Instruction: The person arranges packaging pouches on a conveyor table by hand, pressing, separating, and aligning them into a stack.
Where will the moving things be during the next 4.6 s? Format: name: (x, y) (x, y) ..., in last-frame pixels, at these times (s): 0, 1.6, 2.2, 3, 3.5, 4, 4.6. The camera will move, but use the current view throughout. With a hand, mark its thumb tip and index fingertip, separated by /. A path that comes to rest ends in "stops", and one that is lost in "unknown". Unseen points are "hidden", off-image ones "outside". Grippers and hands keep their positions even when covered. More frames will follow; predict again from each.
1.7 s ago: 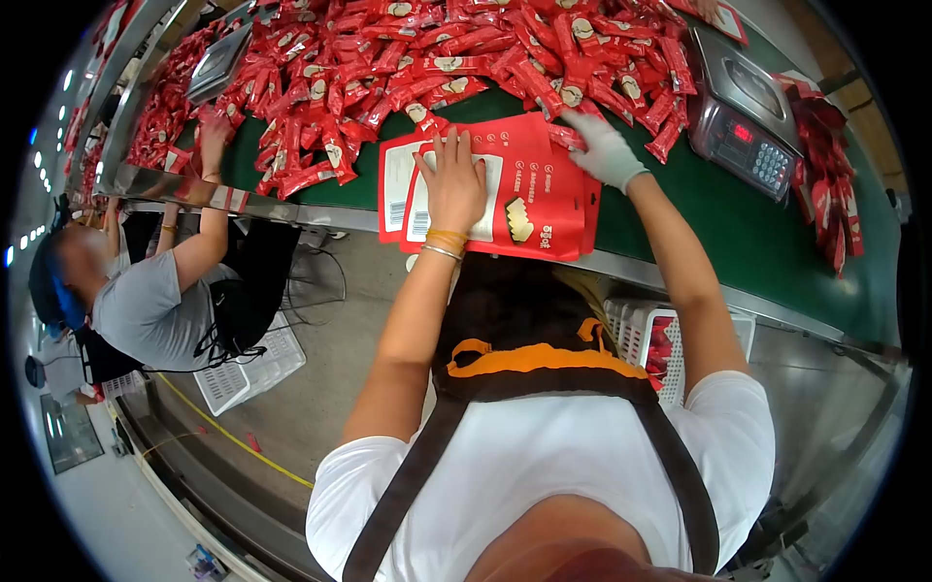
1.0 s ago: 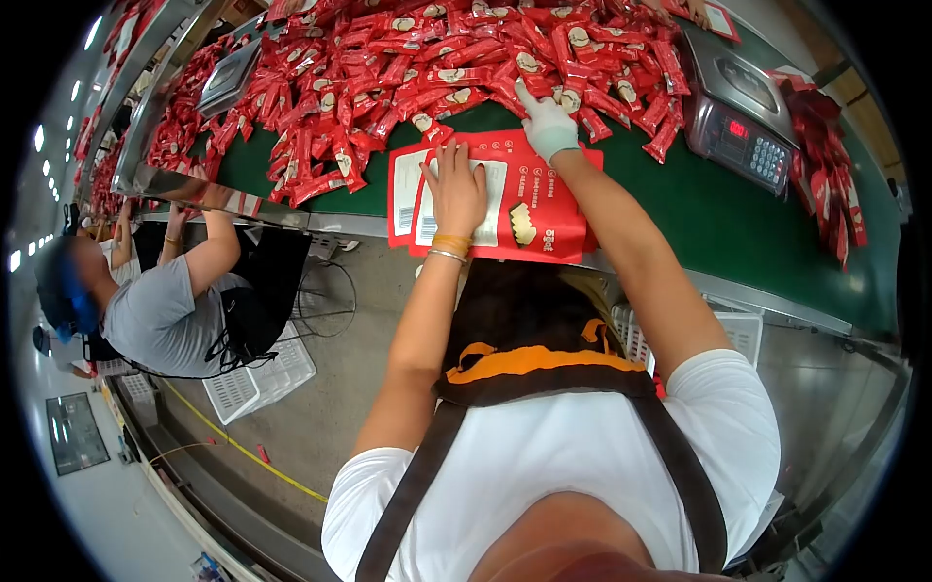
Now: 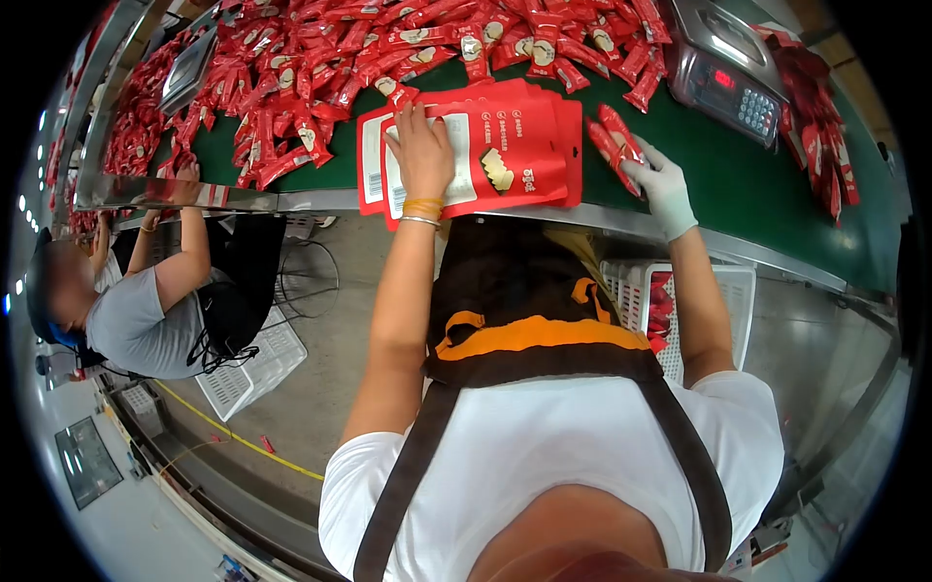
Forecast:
left hand: (439, 118)/(419, 100) (472, 128)/(449, 96) (465, 123)/(444, 101) (454, 122)/(432, 99) (454, 127)/(438, 98) (455, 127)/(438, 99) (469, 131)/(460, 99)
right hand: (626, 158)/(628, 137) (553, 83)/(555, 84) (581, 51)/(581, 19) (552, 149)/(535, 127) (531, 165)/(519, 145) (524, 179)/(507, 149) (557, 70)/(568, 48)

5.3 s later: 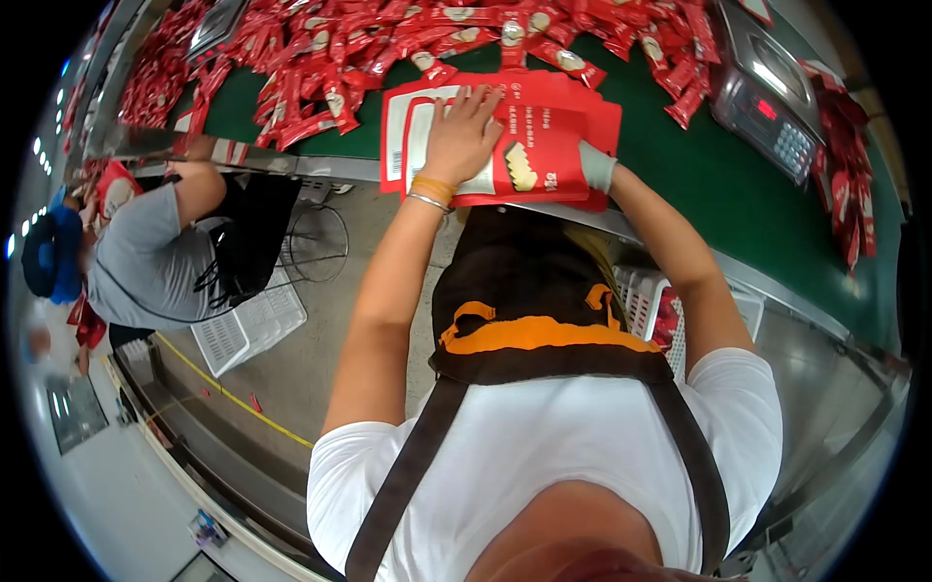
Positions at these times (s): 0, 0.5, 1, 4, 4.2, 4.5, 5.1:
red packaging pouch: (497, 151) (496, 154) (506, 142) (629, 373) (660, 338) hidden hidden
red packaging pouch: hidden hidden hidden (497, 117) (472, 135) stops
left hand: (507, 123)/(502, 88) (526, 139)/(516, 93) (532, 94)/(519, 91) (545, 170)/(532, 142) (537, 184)/(530, 168) (540, 191)/(525, 149) (515, 188)/(517, 162)
right hand: (549, 158)/(549, 147) (517, 154)/(515, 140) (591, 113)/(600, 94) (623, 372)/(620, 372) (672, 342)/(666, 342) (680, 224)/(678, 202) (562, 177)/(587, 130)

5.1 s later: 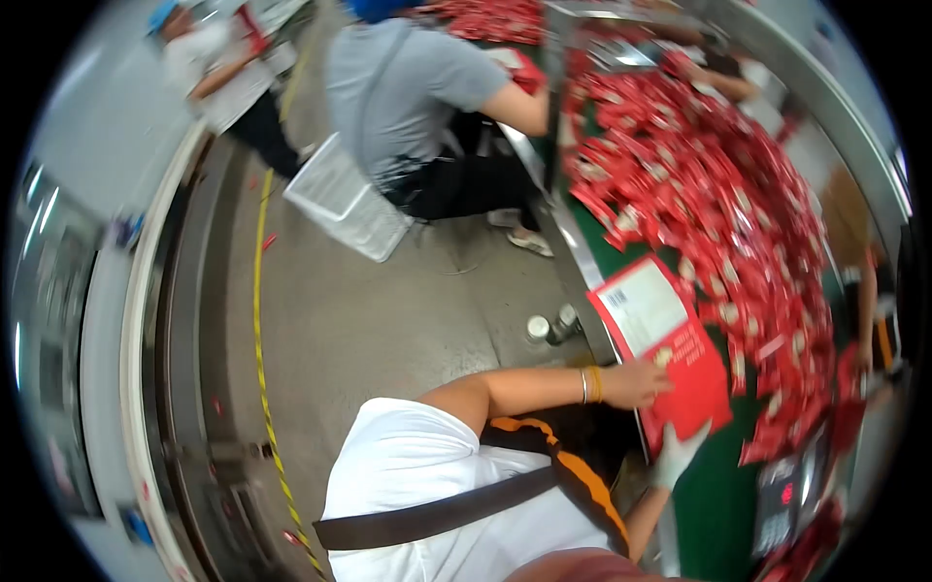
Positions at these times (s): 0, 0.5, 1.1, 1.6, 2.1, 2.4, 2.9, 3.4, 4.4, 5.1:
bundle of red pouches: hidden (236, 64) (236, 64) (236, 64) (200, 204) (208, 205) hidden hidden hidden hidden
handful of red snack packets: hidden hidden hidden hidden hidden hidden hidden hidden (740, 365) (718, 300)
left hand: (648, 396)/(665, 386) (279, 184)/(270, 186) (223, 186)/(237, 194) (199, 191)/(221, 212) (217, 175)/(210, 160) (209, 195)/(197, 201) unknown

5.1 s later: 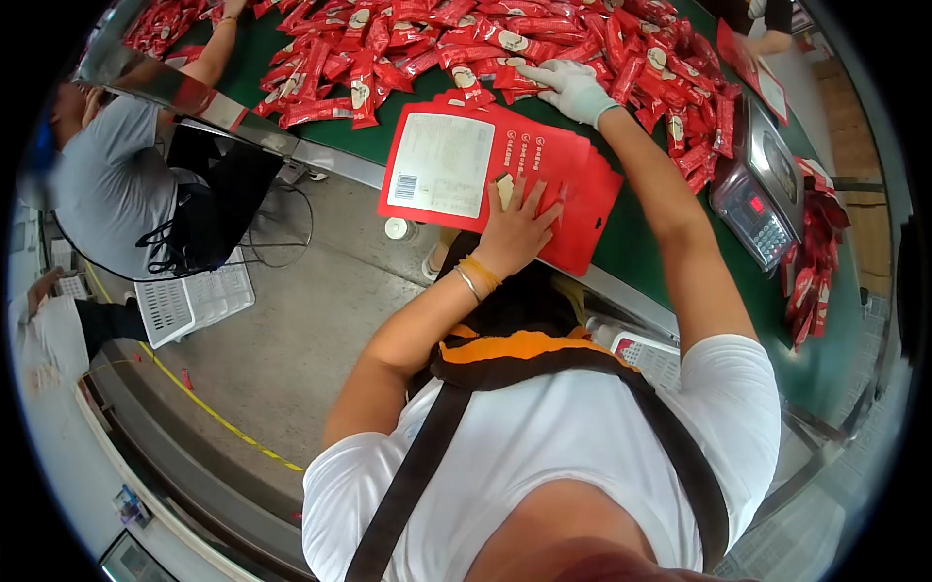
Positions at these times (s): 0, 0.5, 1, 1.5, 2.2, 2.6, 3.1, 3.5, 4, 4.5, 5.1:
red packaging pouch: (478, 172) (475, 169) (470, 169) (465, 171) (519, 206) (517, 182) (527, 187) (528, 185) (525, 183) (531, 184) (530, 190)
handful of red snack packets: (521, 76) (649, 182) (572, 201) (567, 193) hidden hidden hidden hidden hidden hidden hidden
handful of red snack packets: hidden hidden hidden hidden hidden hidden (702, 146) (665, 201) (684, 217) (623, 223) hidden
left hand: (548, 227)/(557, 198) (558, 186)/(553, 168) (544, 190)/(542, 176) (530, 182)/(526, 181) (547, 155)/(542, 147) (516, 135)/(521, 117) (537, 152)/(538, 116) (536, 151)/(534, 116) (536, 149)/(530, 117) (536, 149)/(530, 116) (542, 153)/(538, 114)
right hand: (544, 85)/(521, 61) (647, 201)/(661, 169) (587, 223)/(579, 188) (583, 218)/(579, 179) (552, 218)/(544, 196) (545, 212)/(538, 192) (683, 139)/(708, 137) (662, 212)/(670, 183) (688, 246)/(696, 214) (627, 245)/(622, 209) (598, 211)/(592, 186)

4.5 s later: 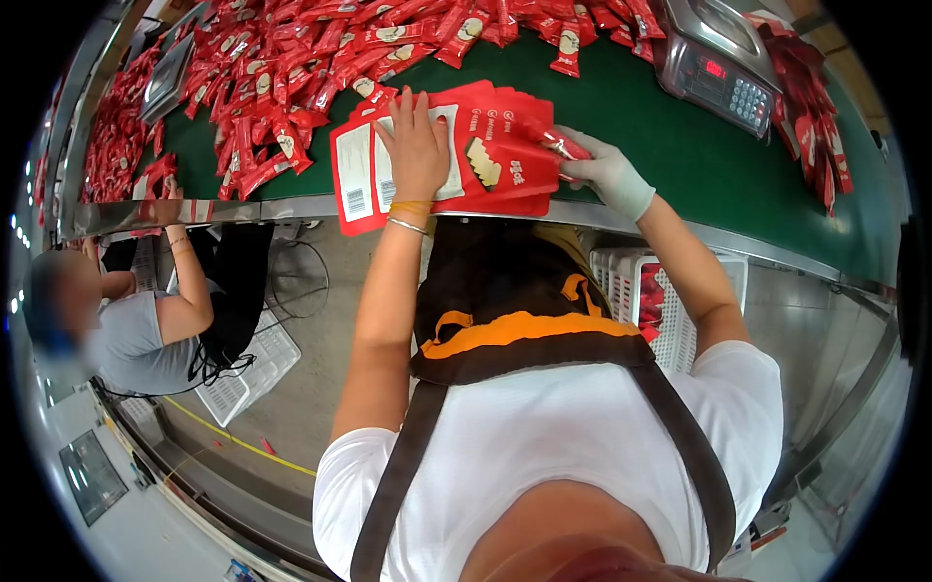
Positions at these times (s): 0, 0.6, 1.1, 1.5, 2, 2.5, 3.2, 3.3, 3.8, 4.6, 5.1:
handful of red snack packets: (568, 47) (568, 47) (566, 46) outside (631, 29) (576, 157) hidden hidden hidden hidden hidden
red snack packet: hidden hidden hidden hidden hidden hidden hidden outside (585, 91) (565, 136) hidden
left hand: (441, 117)/(423, 92) (446, 118)/(425, 87) (463, 126)/(450, 93) (463, 124)/(448, 93) unknown
right hand: (568, 164)/(554, 132) (534, 145)/(516, 124) (561, 46)/(584, 23) (648, 7)/outside (634, 50)/(640, 19) (581, 166)/(566, 132) (538, 15)/(540, 7) outside (601, 110)/(590, 85) (577, 141)/(563, 120) (509, 153)/(492, 138)

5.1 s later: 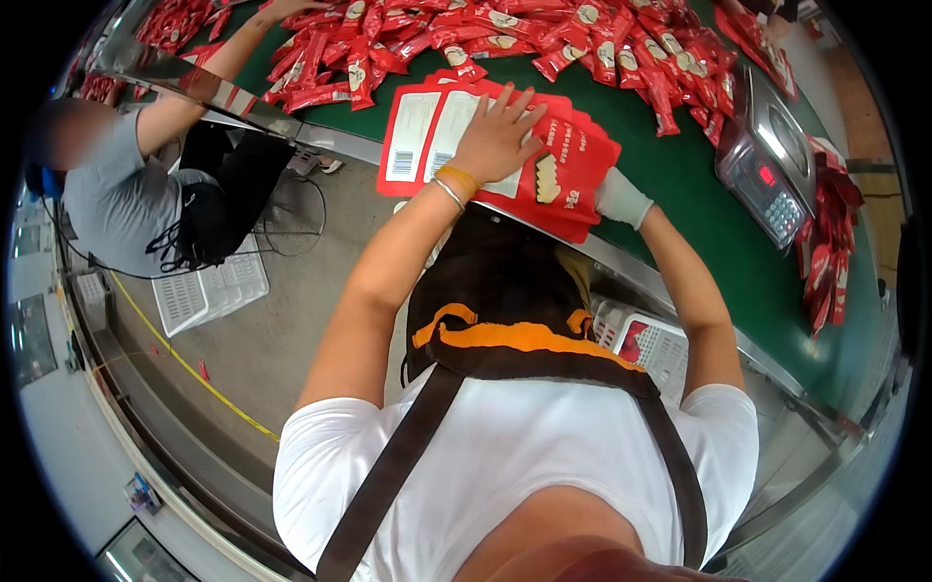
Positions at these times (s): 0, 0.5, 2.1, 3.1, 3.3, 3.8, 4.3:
red packaging pouch: (517, 157) (504, 147) (796, 166) (788, 164) (789, 161) (790, 164) (700, 198)
left hand: (539, 134)/(541, 99) (552, 123)/(546, 103) (583, 206)/(588, 174) (578, 203)/(580, 174) (577, 201)/(579, 172) (578, 203)/(580, 173) (596, 192)/(571, 122)
right hand: (570, 175)/(559, 155) (545, 156)/(541, 136) (815, 203)/(799, 186) (811, 235)/(782, 207) (812, 221)/(789, 200) (767, 191)/(781, 203) (805, 213)/(784, 199)

